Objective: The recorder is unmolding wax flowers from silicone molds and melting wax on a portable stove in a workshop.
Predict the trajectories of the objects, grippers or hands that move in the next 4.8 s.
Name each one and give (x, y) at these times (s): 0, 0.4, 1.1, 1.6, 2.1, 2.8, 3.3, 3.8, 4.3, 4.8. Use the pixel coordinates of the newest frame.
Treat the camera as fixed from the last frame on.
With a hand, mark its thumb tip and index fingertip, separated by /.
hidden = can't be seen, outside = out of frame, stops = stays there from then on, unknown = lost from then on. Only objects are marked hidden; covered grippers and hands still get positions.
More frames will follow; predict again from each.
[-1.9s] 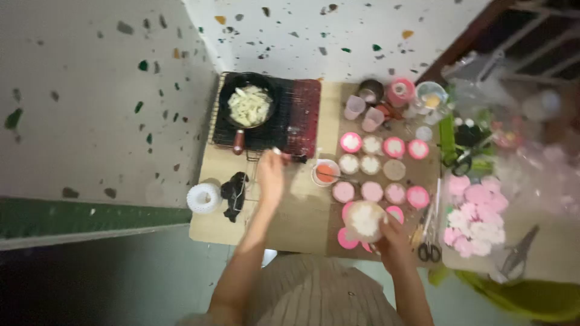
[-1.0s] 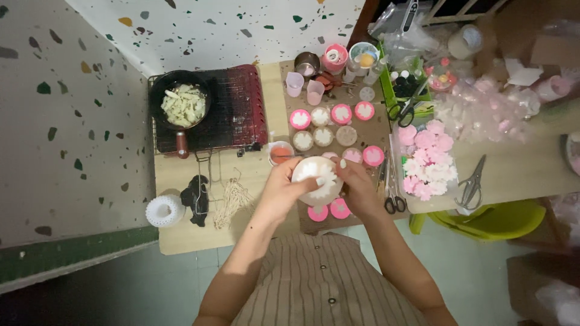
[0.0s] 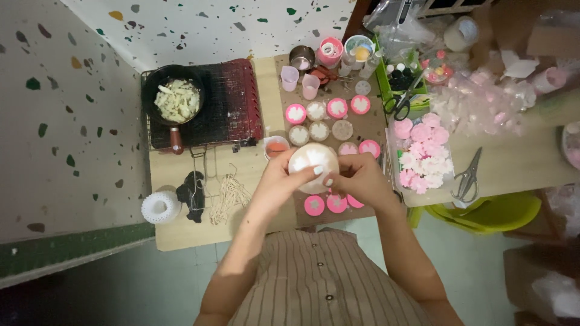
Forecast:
beige silicone flower mold: (314, 168) (320, 166) (329, 166) (325, 176) (323, 164) (321, 163) (319, 176) stops
white wax flower: (313, 167) (320, 167) (327, 165) (324, 180) (322, 164) (320, 163) (317, 180) (316, 171) (319, 172) (318, 175)
left hand: (315, 171)/(317, 157) (319, 165)/(325, 154) (327, 161)/(333, 156) (325, 176)/(328, 172) (323, 164)/(323, 151) (320, 159)/(323, 151) (325, 183)/(330, 171) (324, 169)/(327, 157) (318, 156)/(328, 157) (316, 159)/(328, 158)
right hand: (326, 178)/(325, 176) (336, 173)/(329, 171) (341, 178)/(338, 174) (341, 188)/(335, 185) (333, 177)/(329, 172) (331, 183)/(327, 174) (331, 193)/(328, 189) (332, 188)/(330, 181) (334, 189)/(332, 181) (335, 192)/(331, 179)

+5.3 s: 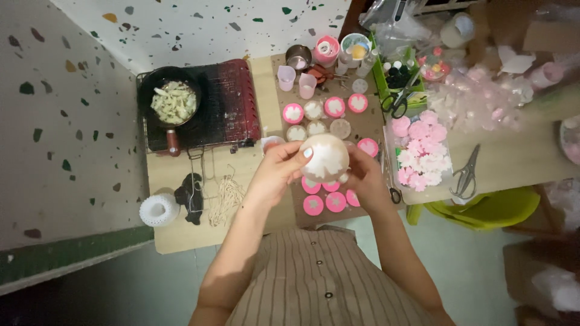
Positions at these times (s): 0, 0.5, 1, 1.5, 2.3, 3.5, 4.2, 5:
beige silicone flower mold: (324, 158) (333, 172) (334, 161) (341, 159) (343, 163) (329, 158) (193, 176) (224, 162)
white wax flower: (323, 159) (333, 175) (333, 163) (342, 163) (351, 167) (419, 158) hidden hidden
left hand: (308, 152)/(317, 149) (310, 161)/(320, 159) (318, 153)/(324, 152) (324, 160)/(329, 158) (325, 163)/(332, 160) (313, 155)/(317, 151) (179, 188)/(185, 175) (203, 173)/(206, 165)
right hand: (336, 174)/(336, 150) (358, 153)/(331, 151) (356, 159)/(357, 147) (333, 177)/(355, 148) (337, 178)/(363, 151) (417, 160)/(421, 155) (311, 189)/(310, 185) (276, 201)/(277, 201)

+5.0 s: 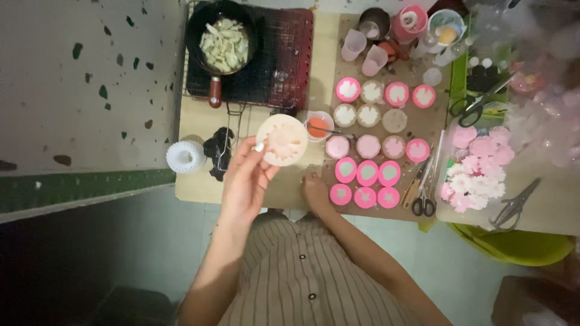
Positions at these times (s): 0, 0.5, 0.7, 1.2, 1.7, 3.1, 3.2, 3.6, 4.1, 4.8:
beige silicone flower mold: (282, 140) (335, 149) (339, 154) (348, 160) (341, 154) (339, 159) (343, 159) (390, 190) (386, 207) (379, 209)
thin wooden skewer: hidden hidden hidden hidden hidden (419, 168) (424, 169) (488, 186) (488, 189) (491, 193)
left hand: (257, 148)/(261, 138) (315, 149)/(318, 138) (318, 152)/(324, 142) (334, 173)/(332, 149) (336, 162)/(323, 139) (336, 160)/(330, 141) (340, 160)/(337, 142) (382, 187)/(388, 158) (376, 209)/(386, 174) (371, 208)/(380, 174)
right hand: (307, 180)/(307, 180) (349, 172)/(350, 164) (351, 170)/(360, 160) (355, 175)/(377, 168) (350, 174)/(368, 165) (416, 179)/(414, 182) (427, 173)/(424, 178) (465, 195)/(480, 181) (422, 202)/(443, 191) (416, 205)/(436, 194)

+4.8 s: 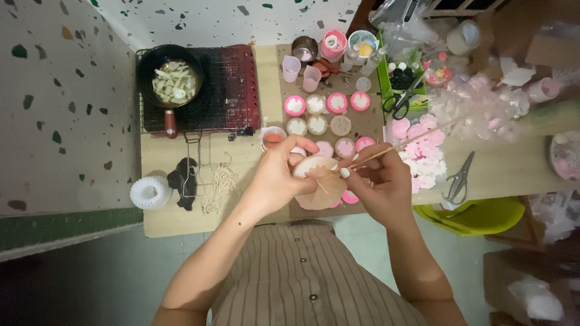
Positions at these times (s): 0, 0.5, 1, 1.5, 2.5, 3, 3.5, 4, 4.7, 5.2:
beige silicone flower mold: (319, 182) (318, 178) (323, 173) (330, 175) (359, 118) stops
thin wooden skewer: (397, 146) (394, 163) (400, 150) (364, 132) (353, 103) (350, 108) hidden hidden (376, 151) hidden
left hand: (312, 183)/(313, 152) (309, 174)/(306, 148) (311, 169)/(308, 153) (313, 173)/(310, 163) (252, 177)/(262, 174) (249, 172)/(258, 170) (248, 173)/(257, 172) (244, 176)/(252, 174) (240, 185)/(248, 183) (237, 189)/(245, 195)
right hand: (347, 172)/(359, 158) (338, 176)/(343, 166) (373, 165)/(373, 157) (349, 173)/(354, 160) (361, 113)/(361, 108) (363, 113)/(361, 113) (362, 108)/(358, 105) (360, 124)/(369, 127) (369, 158)/(368, 170) (357, 152)/(375, 140)

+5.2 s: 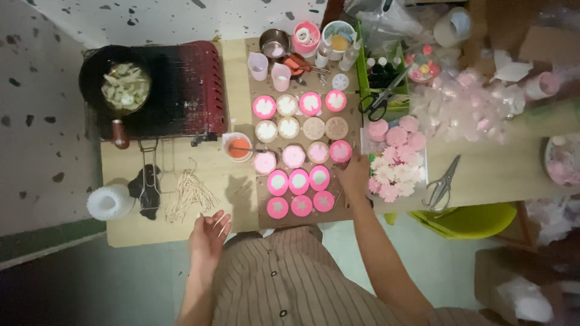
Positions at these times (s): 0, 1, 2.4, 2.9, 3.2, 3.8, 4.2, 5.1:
pink silicone mold with pink wax: (340, 151) (309, 179) (301, 213) (301, 217) (301, 216) (318, 217) (334, 203) (337, 182)
black saucepan with wooden handle: (117, 81) (117, 81) (111, 88) (111, 97) (89, 82) (114, 92) (119, 93) (110, 96)
left hand: (201, 216)/(211, 221) (269, 198)/(276, 193) (135, 143)/(121, 145) (130, 144)/(125, 149) (115, 135)/(111, 142) (134, 140)/(129, 145) (136, 143)/(128, 149) (131, 158)/(115, 155)
right hand: (334, 166)/(353, 153) (303, 194)/(320, 166) (314, 209)/(314, 215) (313, 212)/(313, 220) (313, 213)/(314, 221) (329, 215)/(327, 222) (340, 206)/(335, 207) (264, 165)/(269, 153)

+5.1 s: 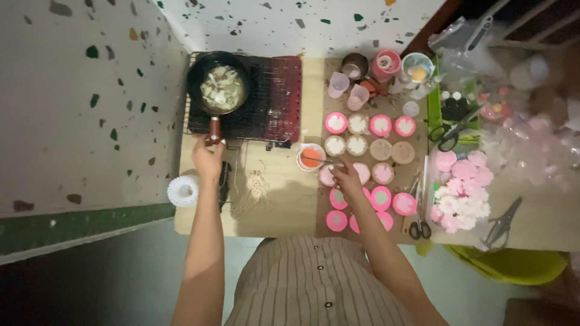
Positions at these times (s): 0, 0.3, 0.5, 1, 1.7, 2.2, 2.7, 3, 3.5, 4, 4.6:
black saucepan with wooden handle: (219, 84) (214, 86) (213, 85) (213, 87) (210, 87) stops
small metal spoon: (324, 161) (320, 156) (318, 162) (258, 106) (228, 98) (239, 95) (222, 104) (228, 79) (234, 89) (219, 100) (240, 90)
right hand: (333, 169)/(337, 159) (329, 162)/(326, 157) (329, 173)/(329, 167) (279, 117)/(274, 109) (237, 104)/(233, 99) (247, 103)/(245, 97) (230, 101)/(229, 99) (237, 86)/(235, 82) (242, 90)/(241, 87) (230, 104)/(227, 100) (248, 93)/(248, 89)

